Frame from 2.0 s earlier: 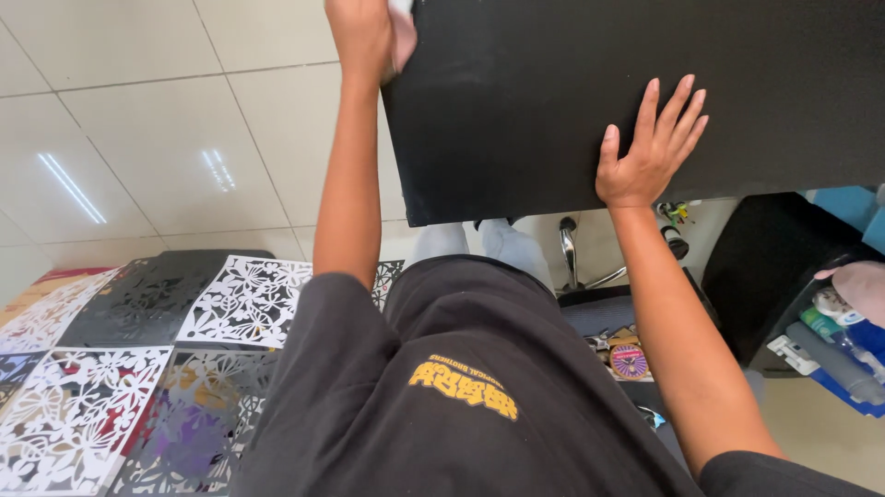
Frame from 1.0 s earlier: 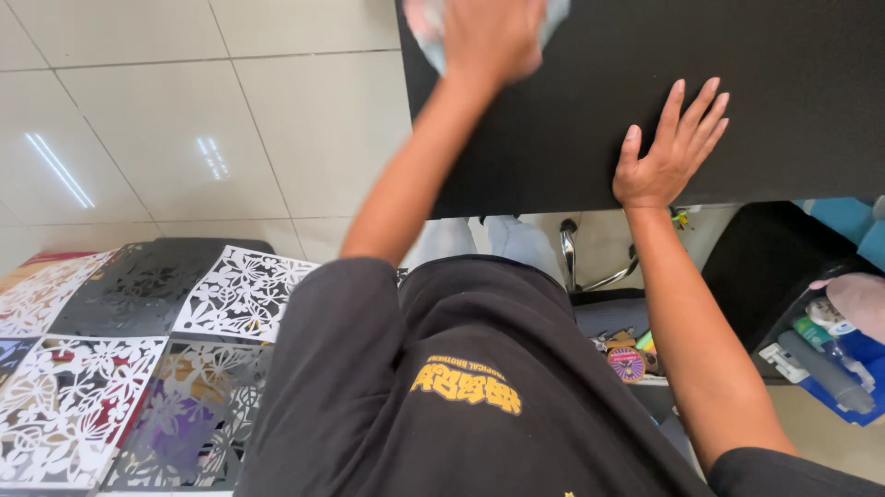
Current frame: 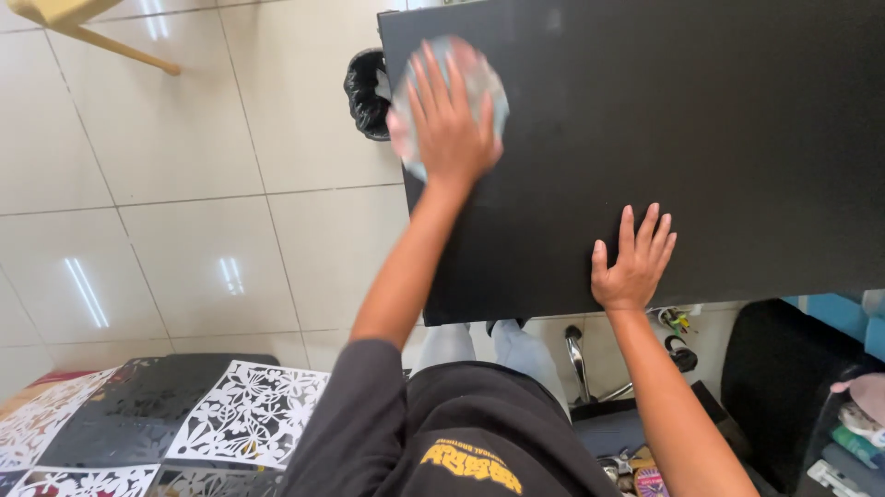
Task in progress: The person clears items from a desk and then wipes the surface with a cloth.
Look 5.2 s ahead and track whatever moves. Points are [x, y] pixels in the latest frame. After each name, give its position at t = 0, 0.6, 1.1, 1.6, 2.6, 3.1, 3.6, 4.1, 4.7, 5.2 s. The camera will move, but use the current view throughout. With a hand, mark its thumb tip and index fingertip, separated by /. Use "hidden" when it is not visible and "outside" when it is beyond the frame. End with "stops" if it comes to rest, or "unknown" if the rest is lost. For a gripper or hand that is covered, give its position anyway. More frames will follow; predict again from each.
round pastel cleaning cloth: [448, 108] [469, 150] [510, 256] [485, 119] [558, 201] [546, 267] [546, 267] [563, 111] [584, 290] [589, 264]
left hand: [487, 98]/[447, 56] [512, 149]/[476, 97] [549, 267]/[532, 218] [528, 123]/[509, 64] [599, 210]/[575, 153] [498, 241]/[470, 204] [508, 246]/[484, 206] [514, 248]/[484, 207] [503, 238]/[468, 202] [505, 243]/[457, 208]
right hand: [599, 242]/[630, 208] [602, 244]/[634, 209] [605, 245]/[636, 210] [604, 247]/[634, 213] [604, 246]/[634, 212] [602, 246]/[633, 211] [577, 263]/[605, 226] [529, 128]/[533, 78] [559, 303]/[545, 268] unknown

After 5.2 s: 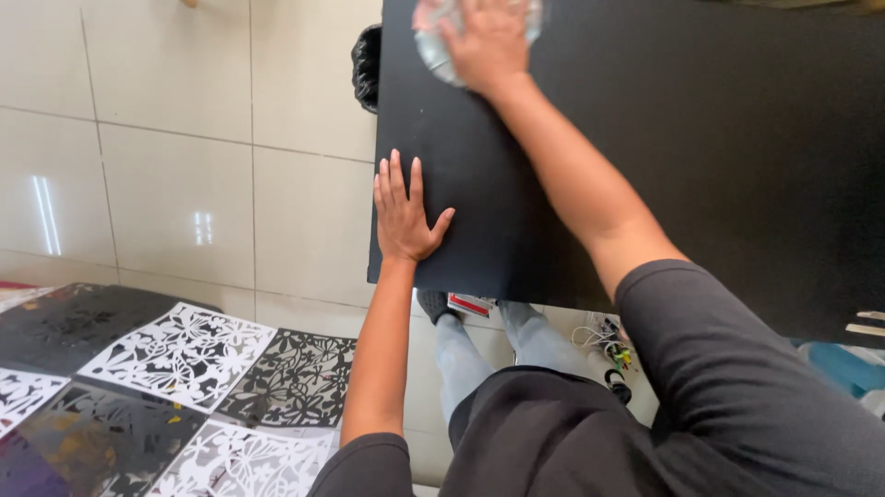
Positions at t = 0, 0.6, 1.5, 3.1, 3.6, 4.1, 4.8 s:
round pastel cleaning cloth: [526, 245] [537, 215] [600, 237] [593, 257] [519, 118] [482, 95] [426, 61]
left hand: [452, 206]/[413, 159] [455, 215]/[425, 162] [456, 214]/[430, 163] [455, 207]/[431, 162] [452, 211]/[424, 164] [450, 211]/[422, 162] [435, 218]/[403, 162]

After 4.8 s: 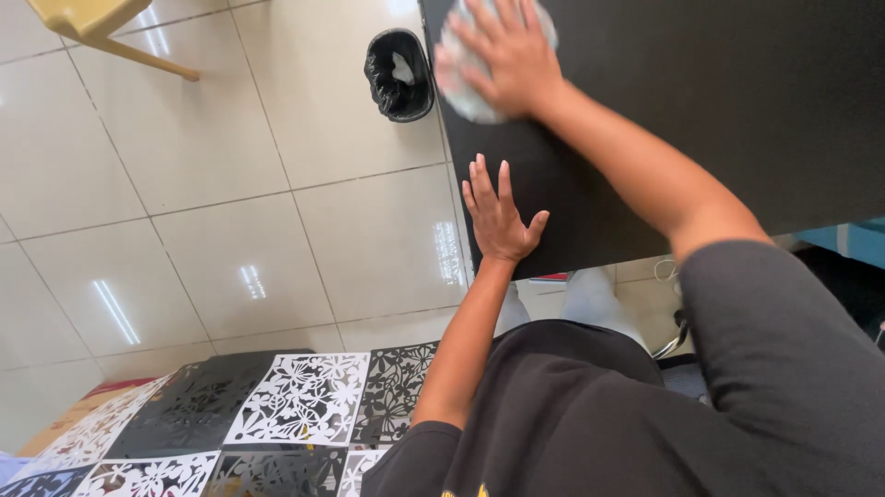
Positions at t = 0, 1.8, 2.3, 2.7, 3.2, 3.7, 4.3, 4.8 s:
round pastel cleaning cloth: [494, 55] outside [803, 201] [834, 182] [870, 161] outside outside hidden
left hand: [548, 207]/[500, 163] [620, 80]/[574, 45] [617, 77]/[573, 43] [622, 73]/[574, 41] [623, 72]/[576, 40] [621, 76]/[573, 44] [804, 90]/[801, 32] [833, 92]/[830, 33]
right hand: [469, 101]/[461, 51] outside [761, 210]/[775, 169] unknown

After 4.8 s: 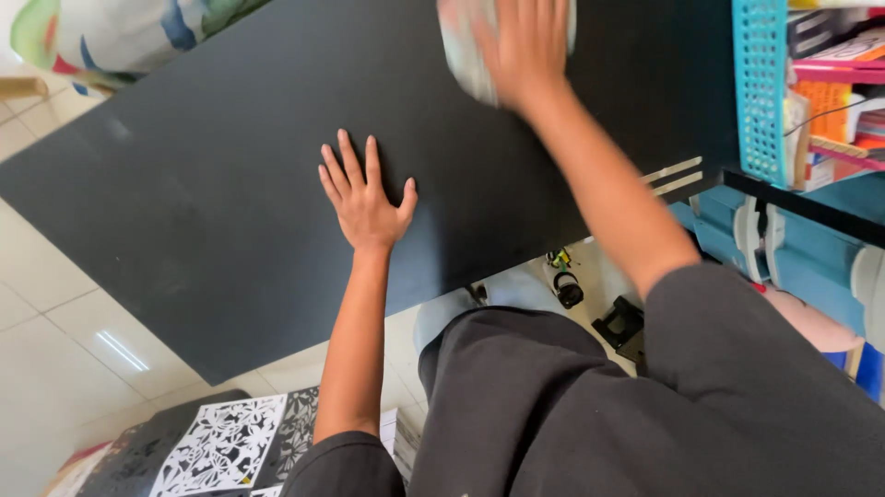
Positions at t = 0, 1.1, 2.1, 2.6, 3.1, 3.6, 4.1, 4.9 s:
round pastel cleaning cloth: hidden [563, 135] [672, 142] [676, 97] [681, 48] [674, 106] [533, 10] [567, 133]
left hand: [409, 180]/[367, 137] [405, 178]/[363, 135] [445, 153]/[417, 99] [449, 157]/[421, 103] [445, 154]/[417, 100] [444, 152]/[418, 99] [446, 155]/[419, 101] [404, 198]/[367, 157]

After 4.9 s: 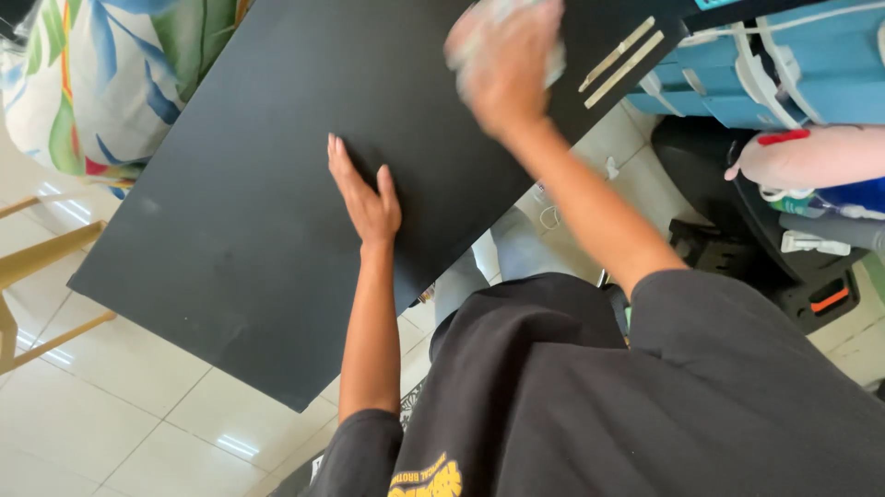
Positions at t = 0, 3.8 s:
round pastel cleaning cloth: [507, 48] [562, 49]
right hand: [474, 63]/[486, 25] [537, 72]/[551, 22]

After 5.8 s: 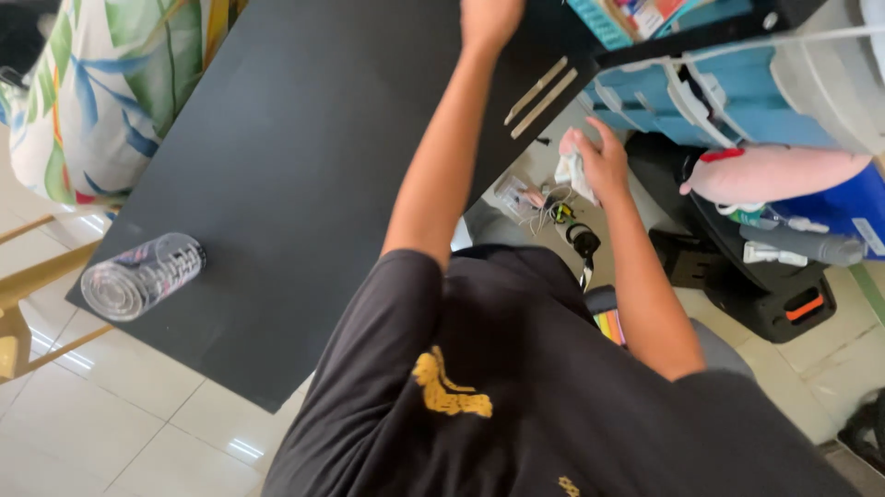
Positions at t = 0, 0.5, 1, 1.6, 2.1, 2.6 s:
round pastel cleaning cloth: [575, 166] [620, 106] [623, 105] [630, 90] stops
turquoise basket of stationery: [636, 17] [616, 16] [591, 16] [552, 16] [515, 41] [477, 54]
right hand: [577, 137]/[584, 122] [643, 65]/[681, 34] [650, 62]/[665, 55] [656, 47]/[668, 39] [660, 46]/[672, 37] [663, 47]/[679, 35]

